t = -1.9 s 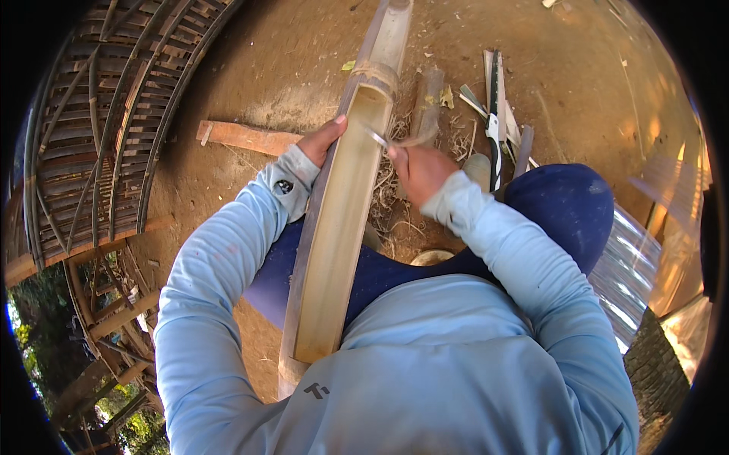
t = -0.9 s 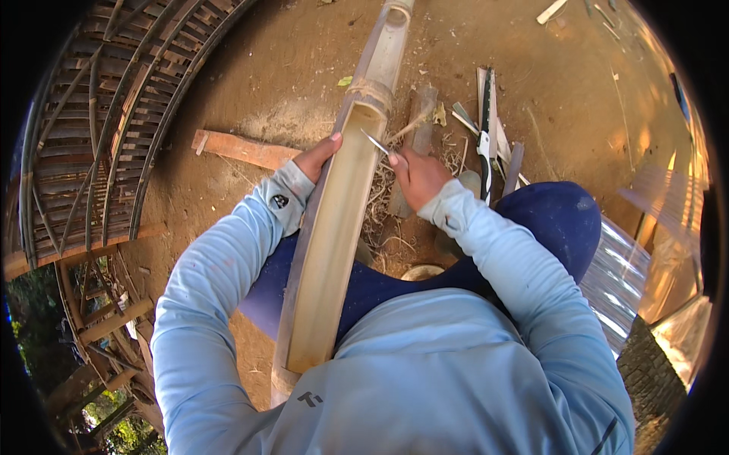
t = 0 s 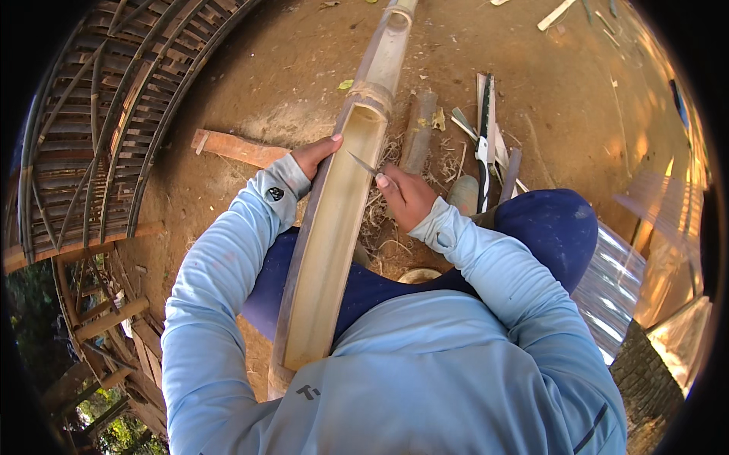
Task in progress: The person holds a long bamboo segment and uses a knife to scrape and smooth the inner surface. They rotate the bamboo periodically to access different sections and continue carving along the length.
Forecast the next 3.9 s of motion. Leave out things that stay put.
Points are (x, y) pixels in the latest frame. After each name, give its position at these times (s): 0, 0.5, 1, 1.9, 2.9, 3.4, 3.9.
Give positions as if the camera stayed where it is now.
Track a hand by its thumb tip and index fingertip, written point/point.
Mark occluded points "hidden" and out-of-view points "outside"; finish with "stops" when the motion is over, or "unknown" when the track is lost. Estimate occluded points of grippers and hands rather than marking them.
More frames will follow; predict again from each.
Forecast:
long hollowed bamboo segment: (350, 174) (350, 181) (349, 167) (326, 152) (333, 168) (335, 164) (336, 162)
small carving knife: (374, 172) (401, 172) (380, 172) (357, 144) (379, 162) (381, 163) (385, 165)
left hand: (339, 134)/(359, 149) (339, 159)/(321, 143) (322, 210)/(325, 156) (308, 180)/(308, 135) (322, 146)/(301, 134) (309, 135)/(294, 126) (300, 130)/(293, 120)
right hand: (380, 178)/(385, 184) (380, 187)/(377, 187) (354, 207)/(356, 182) (333, 175)/(334, 161) (378, 163)/(366, 172) (382, 163)/(369, 173) (385, 164)/(371, 176)

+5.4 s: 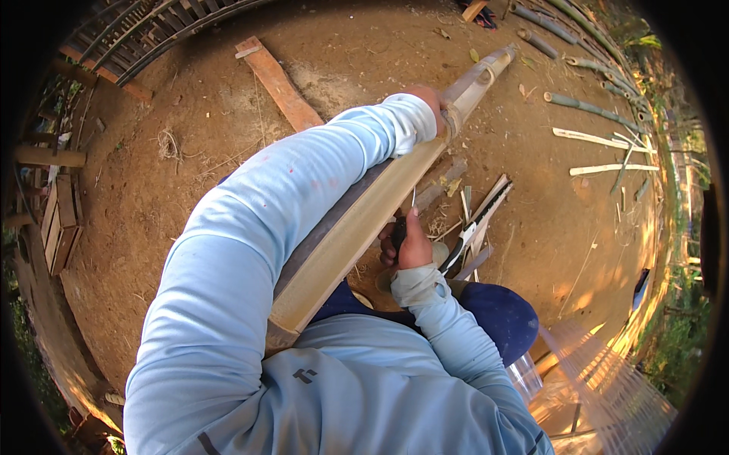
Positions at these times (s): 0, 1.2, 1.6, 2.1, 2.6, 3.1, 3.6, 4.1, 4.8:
long hollowed bamboo segment: (396, 182) (394, 178) (386, 153) (374, 145) (374, 147) (375, 149) (384, 156) (395, 186) (392, 185)
small carving knife: (410, 210) (408, 209) (401, 198) (398, 200) (399, 200) (398, 201) (404, 200) stops
left hand: (436, 122)/(438, 110) (432, 130)/(437, 107) (413, 122)/(420, 101) (403, 117)/(411, 100) (404, 118)/(411, 100) (409, 120)/(413, 104) (411, 116)/(408, 100) (435, 170)/(439, 151) (436, 166)/(438, 148)
right hand: (413, 211)/(389, 214) (412, 209)/(386, 218) (404, 204)/(376, 210) (402, 205)/(375, 207) (404, 204)/(376, 207) (402, 205)/(376, 206) (403, 205)/(378, 206) (417, 202)/(395, 209) (416, 201)/(391, 205)

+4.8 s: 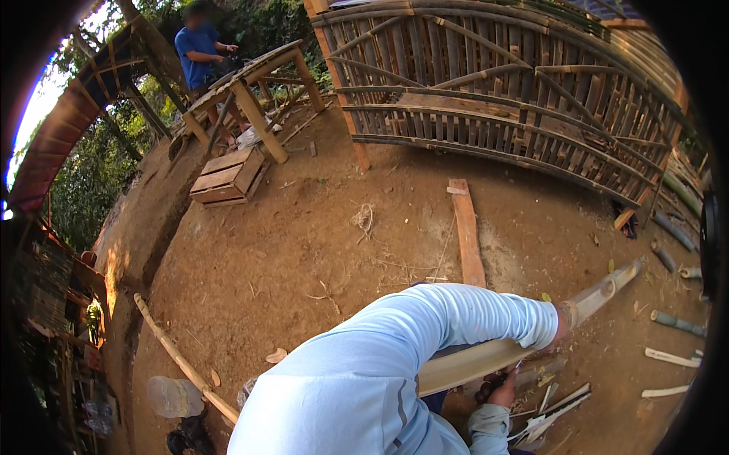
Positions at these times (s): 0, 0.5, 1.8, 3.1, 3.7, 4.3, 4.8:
long hollowed bamboo segment: (509, 351) (502, 348) (510, 347) (509, 337) (500, 354) (506, 349) (509, 348)
left hand: (545, 350)/(552, 338) (544, 351)/(555, 344) (542, 345)/(549, 343) (536, 341)/(564, 324) (532, 357)/(546, 343) (538, 352)/(540, 340) (539, 349)/(543, 336)
right hand: (518, 370)/(499, 367) (515, 367)/(495, 367) (517, 367)/(496, 367) (502, 366)/(485, 362) (509, 373)/(492, 368) (514, 366)/(490, 375) (514, 365)/(491, 375)

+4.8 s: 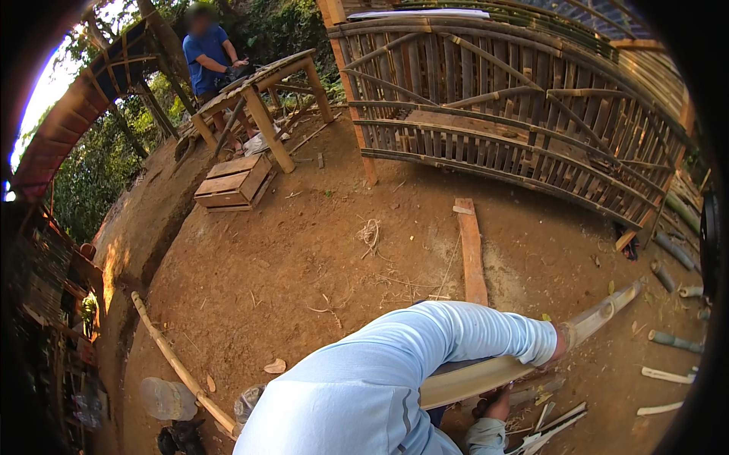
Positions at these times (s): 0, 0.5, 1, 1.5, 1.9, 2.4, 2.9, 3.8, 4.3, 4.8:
long hollowed bamboo segment: (509, 367) (508, 368) (509, 367) (507, 367) (506, 367) (505, 369) (509, 356) (524, 354) (505, 351) (497, 359)
small carving knife: (502, 389) (502, 389) (502, 388) (502, 389) (501, 389) (499, 390) (500, 381) (506, 380) (519, 391) (516, 387)
left hand: (539, 369)/(543, 357) (538, 369)/(543, 361) (538, 367)/(543, 363) (534, 373)/(540, 367) (535, 372)/(540, 366) (537, 367)/(542, 361) (522, 362)/(530, 359) (538, 344)/(535, 340) (551, 326)/(538, 332) (550, 329)/(545, 343)
right hand: (514, 384)/(490, 393) (511, 385)/(492, 388) (514, 385)/(489, 393) (513, 386)/(493, 385) (512, 385)/(493, 384) (509, 385)/(492, 384) (495, 383)/(483, 384) (509, 385)/(490, 379) (519, 395)/(509, 391) (517, 396)/(509, 396)

